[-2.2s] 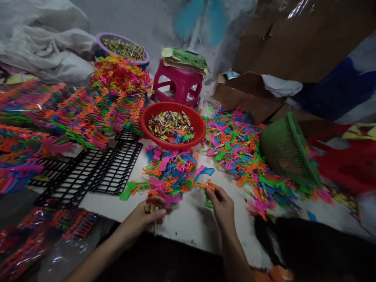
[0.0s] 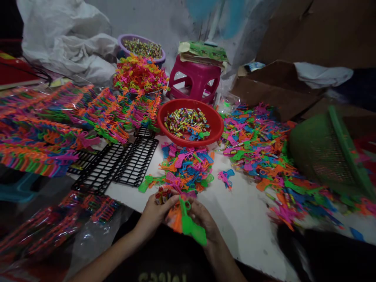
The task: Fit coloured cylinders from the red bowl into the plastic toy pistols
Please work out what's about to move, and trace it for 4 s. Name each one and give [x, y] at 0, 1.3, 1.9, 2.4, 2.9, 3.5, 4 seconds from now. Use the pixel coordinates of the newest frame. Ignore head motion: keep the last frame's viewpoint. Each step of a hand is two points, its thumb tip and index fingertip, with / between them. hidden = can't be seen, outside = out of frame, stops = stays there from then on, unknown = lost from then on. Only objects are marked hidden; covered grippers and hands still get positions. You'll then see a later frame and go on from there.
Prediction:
green and orange toy pistol: [187, 220] [187, 206] [189, 207] [197, 209] hidden hidden hidden
pink and blue toy pistol: [226, 177] [226, 177] [226, 177] [226, 177] [211, 188] [191, 203] [193, 194]
bunch of coloured cylinders: [162, 197] [166, 205] [164, 208] [176, 213] [167, 197] stops
left hand: [179, 195]/[178, 196] [181, 211]/[177, 205] [181, 211]/[178, 207] [191, 218]/[186, 219] [177, 197]/[175, 200] [185, 202]/[180, 205] [181, 200]/[180, 197]
right hand: [191, 204]/[187, 202] [186, 199]/[182, 197] [187, 202]/[183, 196] [193, 202]/[190, 201] unknown

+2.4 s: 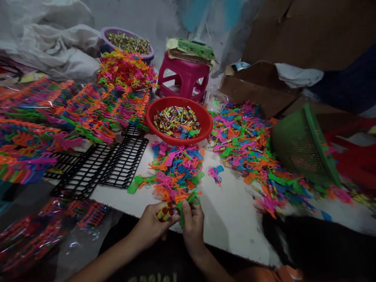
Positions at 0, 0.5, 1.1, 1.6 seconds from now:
pink and blue toy pistol: [216, 174] [201, 184] [181, 200] [183, 191]
bunch of coloured cylinders: [165, 212] [156, 197] stops
left hand: [180, 215]/[175, 217] [165, 196]/[164, 199] [174, 201]/[170, 203] [170, 199]/[170, 196]

